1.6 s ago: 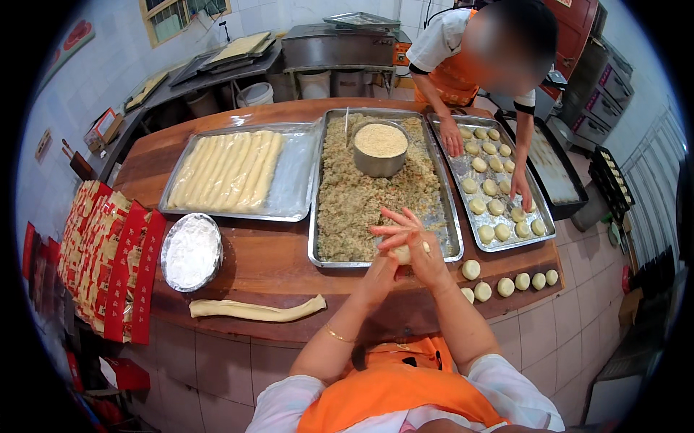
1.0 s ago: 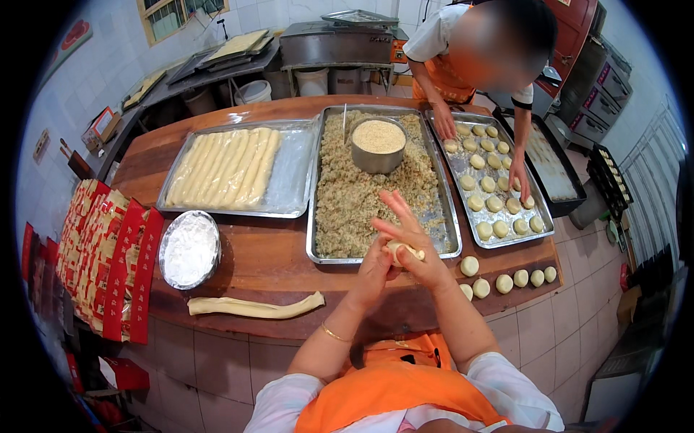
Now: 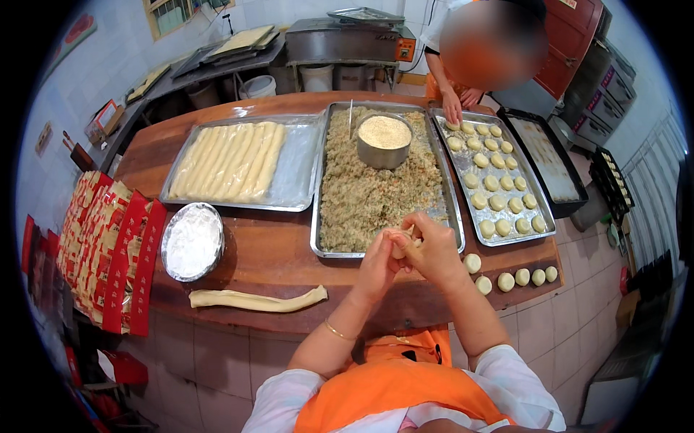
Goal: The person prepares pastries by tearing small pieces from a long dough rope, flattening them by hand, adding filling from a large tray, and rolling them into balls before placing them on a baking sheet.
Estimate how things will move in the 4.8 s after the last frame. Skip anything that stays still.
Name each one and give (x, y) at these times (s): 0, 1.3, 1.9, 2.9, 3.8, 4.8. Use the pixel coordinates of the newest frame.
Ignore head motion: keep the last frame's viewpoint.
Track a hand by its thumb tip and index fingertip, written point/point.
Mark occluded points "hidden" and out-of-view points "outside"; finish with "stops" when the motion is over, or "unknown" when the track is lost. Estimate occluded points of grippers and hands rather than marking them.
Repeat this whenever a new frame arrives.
round filled dough ball: (401, 242) (393, 258) (395, 272) (363, 307) (358, 309) (365, 307)
left hand: (382, 232)/(405, 230) (373, 247)/(398, 246) (384, 253)/(401, 252) (368, 300)/(369, 279) (376, 278)/(386, 250) (331, 269)/(342, 252)
right hand: (394, 236)/(402, 228) (412, 265)/(413, 259) (408, 279)/(411, 271) (417, 304)/(414, 293) (444, 301)/(444, 292) (432, 310)/(429, 305)

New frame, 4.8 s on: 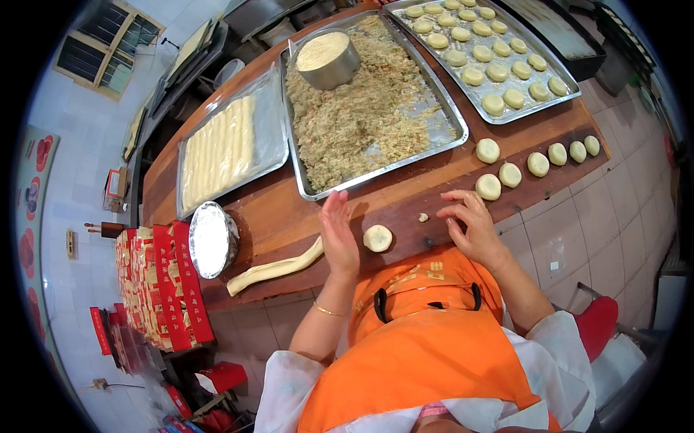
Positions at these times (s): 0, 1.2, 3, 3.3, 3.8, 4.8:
round filled dough ball: (377, 238) (377, 238) (510, 144) stops
pastry dough piece: hidden hidden hidden hidden (323, 248) (324, 233)
left hand: (323, 212)/(335, 188) (352, 224)/(349, 198) (370, 209)/(388, 208) (325, 249)/(312, 232) (320, 262)/(309, 254) (328, 253)/(319, 239)
right hand: (453, 221)/(446, 216) (453, 226)/(447, 222) (511, 154)/(514, 128) (475, 178)/(474, 172) (325, 250)/(316, 237) (321, 239)/(320, 244)

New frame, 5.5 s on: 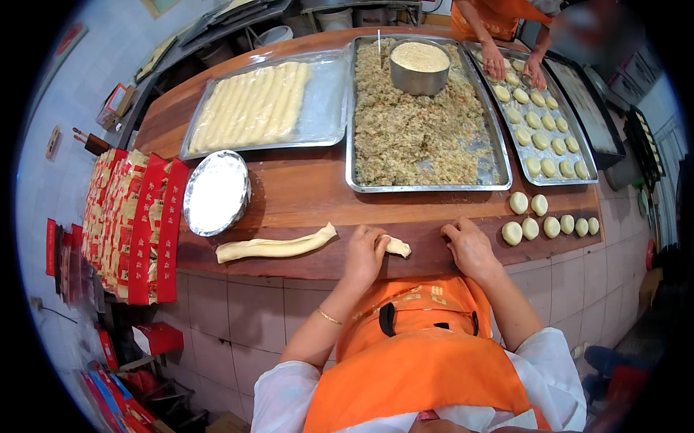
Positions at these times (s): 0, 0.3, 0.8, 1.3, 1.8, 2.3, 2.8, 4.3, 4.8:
pastry dough piece: (393, 246) (386, 246) (398, 256) (397, 246) (402, 248) (399, 250) (400, 228) (414, 212) (418, 197)
lump of filling: hidden hidden hidden hidden hidden hidden (441, 158) (468, 139) (472, 128)
left hand: (386, 238)/(384, 234) (377, 241)/(381, 235) (419, 232)/(428, 200) (420, 209)/(427, 176) (404, 226)/(406, 201) (392, 246)/(390, 239) (388, 217)/(402, 210) (402, 196)/(416, 191) (418, 186)/(422, 179)
right hand: (446, 242)/(446, 233) (395, 246)/(397, 238) (459, 203)/(460, 184) (486, 206)/(487, 189) (482, 210)/(482, 201) (463, 178)/(466, 157) (435, 169)/(442, 156) (476, 116)/(469, 135) (477, 115)/(463, 118)

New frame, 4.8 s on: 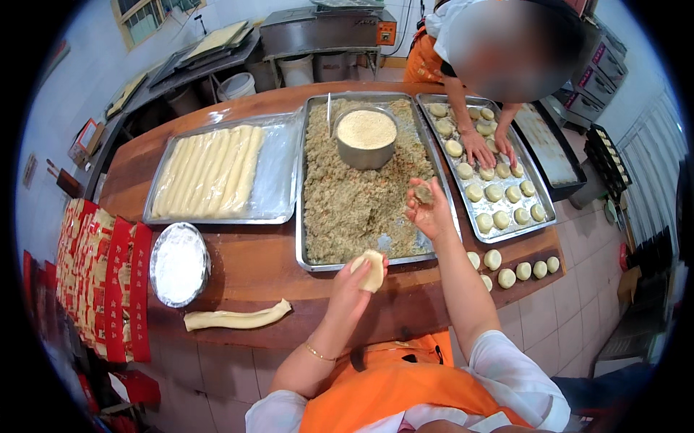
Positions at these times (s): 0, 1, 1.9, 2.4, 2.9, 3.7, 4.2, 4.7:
pastry dough piece: (369, 271) (386, 228) (386, 232) (392, 238) (398, 237) (393, 246) (392, 208) (389, 231)
lump of filling: (423, 194) (386, 222) (387, 232) (394, 239) (401, 239) hidden hidden hidden
left hand: (367, 261)/(372, 252) (374, 215)/(381, 208) (365, 206)/(377, 214) (376, 208)/(391, 218) (383, 216)/(404, 217) (383, 223)/(395, 231) (363, 192)/(377, 198) (376, 212)/(388, 216)
right hand: (428, 180)/(413, 184) (392, 228)/(387, 210) (395, 229)/(397, 200) (394, 236)/(391, 204) (402, 236)/(397, 203) (389, 248)/(377, 215) (398, 214)/(396, 185) (387, 234)/(377, 206)

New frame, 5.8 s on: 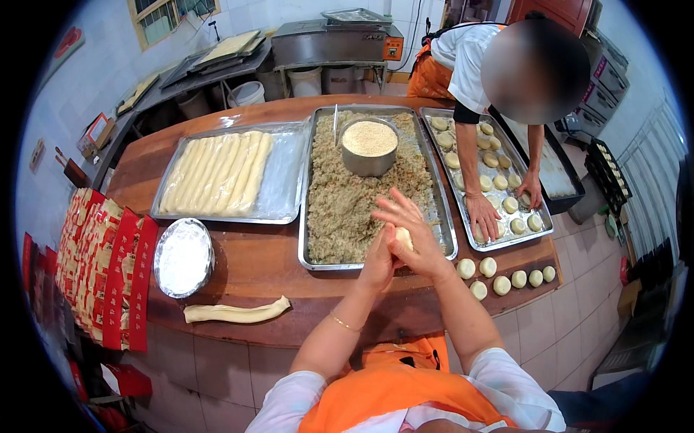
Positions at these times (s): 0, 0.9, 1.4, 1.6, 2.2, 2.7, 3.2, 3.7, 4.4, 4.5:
pastry dough piece: (401, 240) (399, 254) (399, 262) (401, 261) (401, 268) (400, 267) (400, 268) (387, 260) (385, 263) (385, 265)
left hand: (381, 224)/(406, 222) (383, 244)/(404, 232) (386, 251)/(401, 237) (384, 250)/(412, 240) (391, 262)/(404, 243) (399, 267)/(404, 240) (392, 269)/(401, 245) (378, 251)/(393, 243) (367, 250)/(391, 246) (362, 252)/(393, 250)
right hand: (391, 228)/(378, 218) (399, 239)/(372, 235) (395, 252)/(367, 246) (407, 248)/(375, 246) (407, 254)/(368, 251) (406, 257)/(372, 260) (416, 251)/(374, 257) (394, 256)/(400, 245) (406, 266)/(405, 260) (407, 266)/(406, 260)

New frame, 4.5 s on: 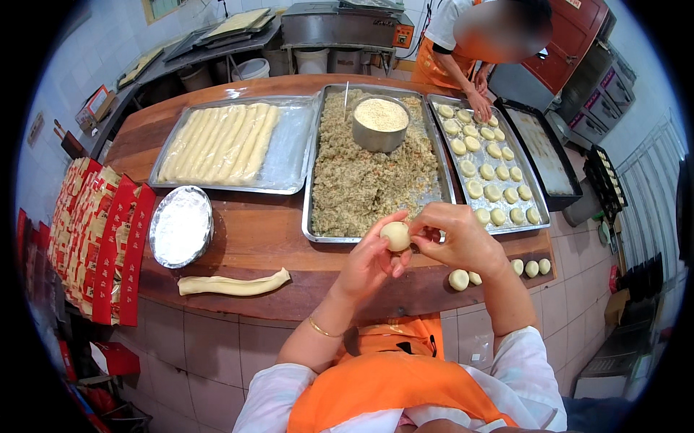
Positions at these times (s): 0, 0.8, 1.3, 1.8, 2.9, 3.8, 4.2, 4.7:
pastry dough piece: (395, 236) (398, 243) (395, 251) (388, 270) (343, 290) stops
left hand: (373, 221)/(402, 222) (379, 228)/(402, 228) (392, 249)/(401, 231) (399, 287)/(400, 255) (357, 258)/(358, 226) (358, 260)/(363, 229) (359, 264)/(367, 232) (346, 292)/(347, 264)
right hand: (417, 239)/(416, 232) (418, 252)/(419, 245) (414, 254)/(418, 251) (418, 262)/(417, 259) (429, 285)/(430, 275) (434, 292)/(432, 285) stops

